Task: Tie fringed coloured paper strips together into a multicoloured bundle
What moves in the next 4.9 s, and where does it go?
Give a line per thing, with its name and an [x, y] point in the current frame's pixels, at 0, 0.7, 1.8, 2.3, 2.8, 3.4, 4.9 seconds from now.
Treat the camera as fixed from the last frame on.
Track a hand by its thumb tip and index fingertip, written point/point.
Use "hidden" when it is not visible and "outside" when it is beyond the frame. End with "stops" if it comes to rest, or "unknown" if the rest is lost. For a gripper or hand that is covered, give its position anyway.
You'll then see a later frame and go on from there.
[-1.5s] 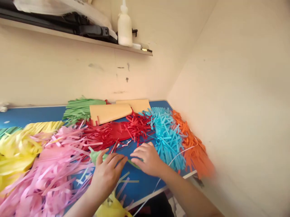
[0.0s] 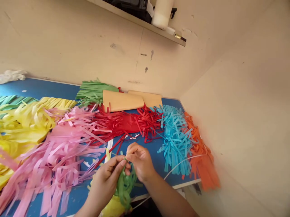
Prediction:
green fringed paper tassel: [126, 184] [124, 180] [133, 185] [136, 189] [143, 178] [144, 173] [164, 194]
left hand: [126, 159]/[127, 164] [125, 155]/[124, 155] [138, 171]/[134, 166] [144, 177]/[144, 179] [150, 174]/[152, 175] [151, 176]/[156, 177] [173, 180]/[166, 184]
right hand: [129, 148]/[130, 150] [137, 140]/[134, 140] [140, 171]/[144, 166] [145, 177]/[148, 174] [155, 173]/[156, 174] [158, 174]/[158, 175] [178, 173]/[169, 171]

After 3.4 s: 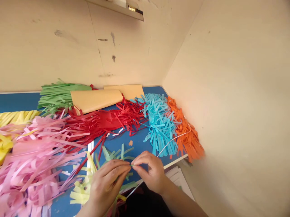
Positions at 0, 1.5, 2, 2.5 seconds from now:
green fringed paper tassel: [119, 169] [143, 181] [131, 189] [119, 196]
thin white ribbon: [163, 148] [155, 151] [155, 158] [138, 150]
left hand: [128, 168]/[132, 168] [150, 166]/[148, 171] unknown
right hand: [135, 165]/[134, 166] [155, 158]/[149, 158] [176, 130]/[172, 133] [122, 170]/[126, 182]

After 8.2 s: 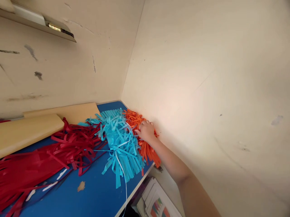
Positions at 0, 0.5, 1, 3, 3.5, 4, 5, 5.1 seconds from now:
orange fringed paper sheet: [143, 134] [145, 125] [139, 101] outside outside [54, 212] outside outside
right hand: [136, 129]/[139, 128] [153, 109]/[152, 109] [110, 105]/[110, 107] unknown

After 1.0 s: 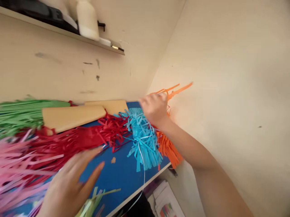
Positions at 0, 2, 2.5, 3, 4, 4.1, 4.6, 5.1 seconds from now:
orange fringed paper sheet: [167, 99] [62, 150] [88, 170] [99, 169] [91, 181] [92, 176] [95, 176] [96, 175]
right hand: [144, 100]/[142, 102] outside unknown

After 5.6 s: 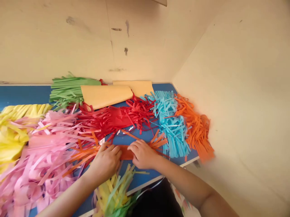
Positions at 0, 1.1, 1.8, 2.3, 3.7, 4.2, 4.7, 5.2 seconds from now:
orange fringed paper sheet: [126, 153] [126, 147] [125, 147] [123, 146] [125, 147] [128, 146] [130, 146] [130, 165]
left hand: [118, 155]/[120, 156] [117, 150]/[115, 154] [116, 150]/[121, 150] [119, 149]/[119, 151] [118, 151]/[121, 150] [118, 151]/[117, 152] [121, 151]/[127, 149] [113, 165]/[125, 159]
right hand: [134, 154]/[129, 150] [135, 145]/[136, 146] [131, 148]/[132, 147] [129, 147]/[130, 146] [130, 144]/[131, 146] [137, 143]/[139, 142] [136, 143]/[135, 145] [125, 158]/[126, 159]

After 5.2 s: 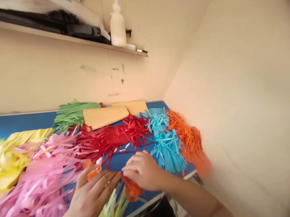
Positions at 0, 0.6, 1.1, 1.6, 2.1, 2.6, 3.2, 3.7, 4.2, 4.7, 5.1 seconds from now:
orange fringed paper sheet: [127, 181] [123, 199] [90, 202] [111, 195] [116, 201] [119, 196] [120, 194] [124, 188] [133, 178] [129, 180] [138, 191]
thin white ribbon: [162, 168] [162, 168] [162, 168] [162, 168] [162, 168] [162, 168] [162, 168] [162, 168] [162, 168] [162, 168] [170, 161]
left hand: [111, 181]/[122, 175] [114, 185]/[119, 179] [81, 180]/[87, 180] [115, 168]/[116, 169] [121, 176]/[123, 176] [123, 182]/[127, 182] [131, 182]/[129, 179] [129, 176]/[132, 176] [136, 178]/[137, 173] [139, 178]/[136, 178] [143, 180]/[142, 182]
right hand: [122, 174]/[123, 176] [116, 177]/[119, 173] [124, 145]/[122, 146] [124, 164]/[123, 165] [128, 173]/[127, 174] [130, 178]/[127, 180] [129, 176]/[126, 179] [133, 171]/[130, 173] [140, 169]/[136, 171] [147, 160]/[144, 161] [168, 143]/[165, 143]

